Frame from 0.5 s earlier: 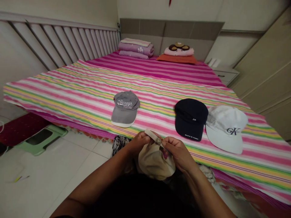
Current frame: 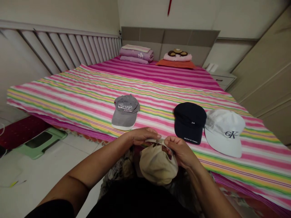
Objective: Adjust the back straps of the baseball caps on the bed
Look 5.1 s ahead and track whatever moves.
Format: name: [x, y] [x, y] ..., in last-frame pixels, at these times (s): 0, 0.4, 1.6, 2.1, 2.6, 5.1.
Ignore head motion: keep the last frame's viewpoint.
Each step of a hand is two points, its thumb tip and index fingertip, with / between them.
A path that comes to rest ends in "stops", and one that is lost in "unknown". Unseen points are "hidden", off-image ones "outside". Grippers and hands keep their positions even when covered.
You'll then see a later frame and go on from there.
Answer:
beige baseball cap: [158, 163] [163, 164] [168, 156] [157, 145] [161, 145] [160, 115]
left hand: [161, 136]/[158, 140] [164, 142]/[162, 142] unknown
right hand: [164, 141]/[167, 146] [164, 140]/[167, 146] [193, 121]/[187, 126] [192, 127]/[182, 126] [194, 131]/[190, 128] unknown

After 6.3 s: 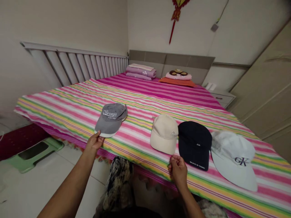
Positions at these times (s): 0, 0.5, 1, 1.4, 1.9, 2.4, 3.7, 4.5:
gray "Always" baseball cap: [111, 118] [111, 119] [111, 119] [112, 118] [112, 118] hidden [166, 174] [169, 181]
white baseball cap with small dark logo: [106, 135] [105, 135] [106, 136] [113, 122] stops
left hand: [101, 131]/[101, 128] [99, 135]/[99, 135] [99, 136]/[99, 136] [100, 134]/[97, 137] [98, 133]/[97, 132] unknown
right hand: [172, 156]/[173, 157] [171, 156]/[172, 157] [172, 156]/[172, 158] [172, 156]/[172, 158] [172, 157]/[172, 158] [172, 157]/[172, 158] [192, 166]/[182, 166] [198, 185]/[189, 173]

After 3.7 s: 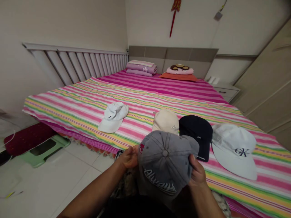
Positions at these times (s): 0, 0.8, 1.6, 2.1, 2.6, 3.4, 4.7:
gray "Always" baseball cap: [166, 163] [169, 170] [162, 182] [158, 184] stops
left hand: [131, 147]/[143, 150] [147, 146]/[153, 144] [156, 151]/[158, 151] [162, 155]/[163, 154] [167, 160]/[166, 155] [164, 154]/[163, 147] [166, 159]/[166, 153]
right hand: [190, 154]/[181, 156] [196, 173]/[188, 162] [197, 171]/[191, 173] [182, 161]/[177, 158] [169, 159]/[170, 164] [175, 152]/[173, 158] [169, 155]/[170, 161]

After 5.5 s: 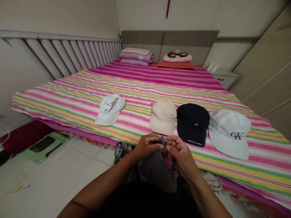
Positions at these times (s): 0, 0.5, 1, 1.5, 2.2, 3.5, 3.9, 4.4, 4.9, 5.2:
left hand: [164, 147]/[166, 143] [163, 141]/[162, 141] [163, 142]/[160, 145] [158, 141]/[155, 145] [156, 145]/[151, 146] [162, 149]/[160, 149] [163, 150]/[161, 150] [164, 150]/[161, 150] [165, 151]/[167, 148] [165, 152]/[167, 150]
right hand: [166, 145]/[167, 140] [164, 147]/[163, 143] [162, 149]/[162, 144] [164, 150]/[164, 147] [163, 150]/[164, 146] [168, 142]/[169, 142] [169, 140]/[168, 144] [175, 138]/[173, 145] stops

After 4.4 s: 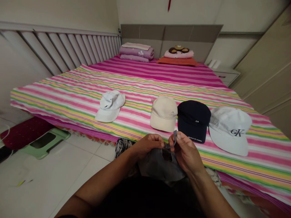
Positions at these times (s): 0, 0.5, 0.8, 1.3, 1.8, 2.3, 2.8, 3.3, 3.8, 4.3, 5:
gray "Always" baseball cap: [161, 165] [160, 167] [159, 167] [160, 168] [160, 167] [160, 168] [159, 166] [156, 164] [152, 165] [160, 167] [161, 167]
left hand: [165, 146]/[162, 145] [166, 147]/[168, 144] [166, 148]/[168, 146] [166, 150]/[168, 148] [164, 149]/[164, 148] [164, 149]/[165, 149] [163, 148]/[162, 148] [163, 143]/[161, 144] [164, 142]/[162, 144] [160, 144]/[163, 144] [162, 154]/[156, 146]
right hand: [177, 133]/[174, 141] [178, 134]/[174, 141] [178, 135]/[174, 141] [173, 140]/[174, 143] [170, 144]/[174, 142] [169, 147]/[172, 146] [166, 149]/[169, 143] [166, 146]/[165, 146] [160, 156]/[157, 157] [166, 147]/[169, 154] [170, 145]/[172, 152]

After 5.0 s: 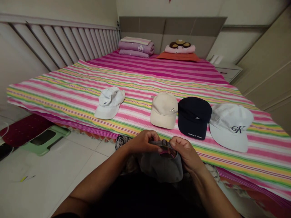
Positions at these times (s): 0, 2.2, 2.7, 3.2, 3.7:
gray "Always" baseball cap: [161, 163] [149, 141] [150, 147] [150, 147] [147, 147]
right hand: [170, 142]/[172, 149] [175, 120]/[169, 119] [173, 124]/[163, 127] [176, 123]/[161, 122] [169, 123]/[157, 123]

